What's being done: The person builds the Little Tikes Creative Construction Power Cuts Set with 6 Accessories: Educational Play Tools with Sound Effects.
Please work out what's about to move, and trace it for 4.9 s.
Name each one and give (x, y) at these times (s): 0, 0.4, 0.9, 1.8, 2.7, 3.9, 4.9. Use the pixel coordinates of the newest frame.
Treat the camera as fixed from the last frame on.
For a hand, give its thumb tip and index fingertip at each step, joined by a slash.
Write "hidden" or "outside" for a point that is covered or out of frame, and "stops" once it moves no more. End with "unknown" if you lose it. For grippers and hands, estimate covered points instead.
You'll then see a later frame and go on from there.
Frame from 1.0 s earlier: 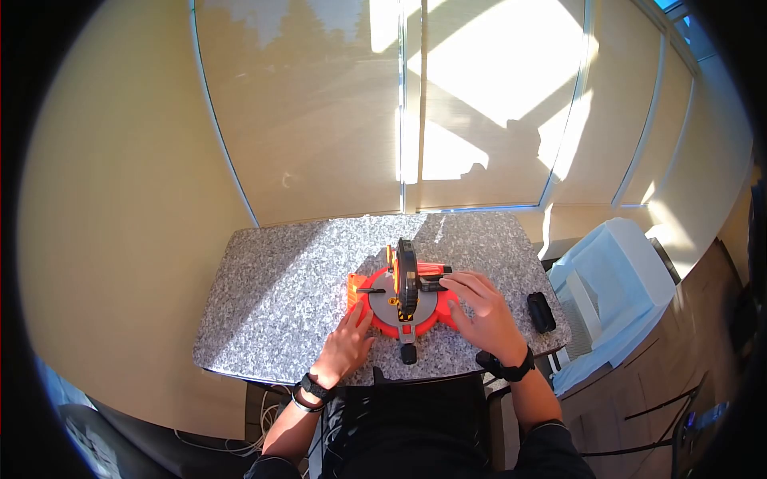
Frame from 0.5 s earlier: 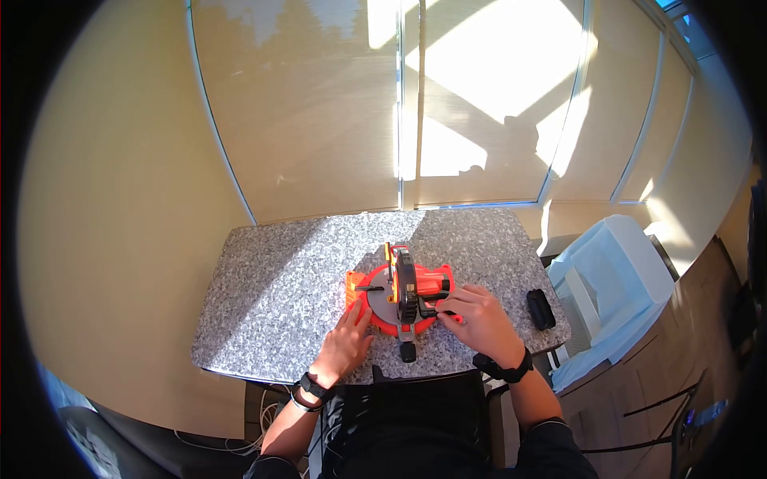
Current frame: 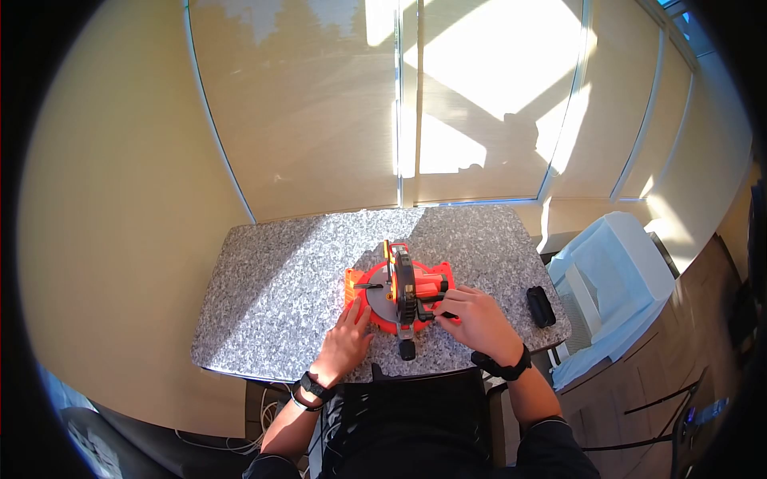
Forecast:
right hand: (440, 318)/(442, 313) (443, 312)/(441, 295) (453, 300)/(448, 269) (445, 305)/(441, 271) (433, 318)/(435, 315) (479, 279)/(478, 272) (526, 299)/(537, 277)

